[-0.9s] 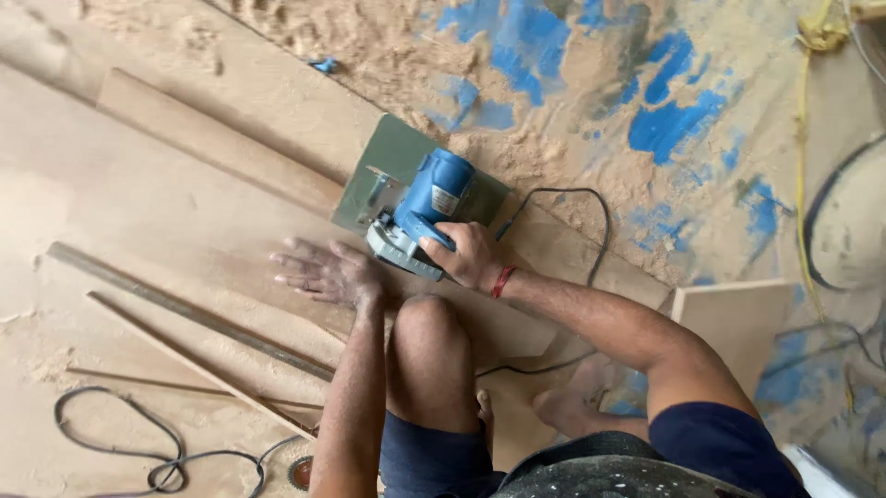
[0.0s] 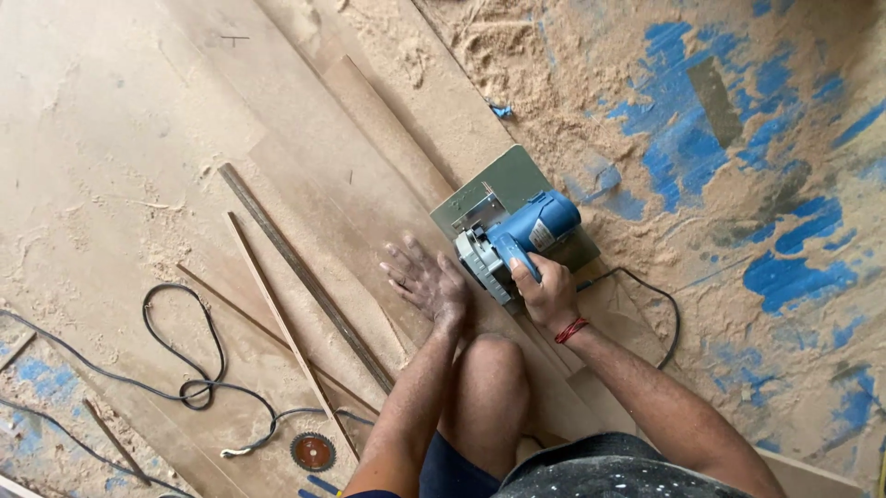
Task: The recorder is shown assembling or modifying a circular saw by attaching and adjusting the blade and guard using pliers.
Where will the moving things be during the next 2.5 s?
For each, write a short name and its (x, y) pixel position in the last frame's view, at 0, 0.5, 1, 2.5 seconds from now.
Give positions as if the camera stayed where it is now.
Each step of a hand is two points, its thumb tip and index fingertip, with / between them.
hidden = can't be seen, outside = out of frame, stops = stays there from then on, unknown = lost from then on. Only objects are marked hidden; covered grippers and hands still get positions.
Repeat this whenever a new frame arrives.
blue circular saw with green base plate: (514, 232) (503, 226) (494, 216) (448, 160)
left hand: (442, 254)/(406, 236) (445, 260)/(408, 245) (449, 265)/(413, 247) (458, 265)/(422, 249)
right hand: (513, 261)/(520, 279) (503, 254)/(512, 275) (492, 238)/(500, 260) (439, 177)/(454, 205)

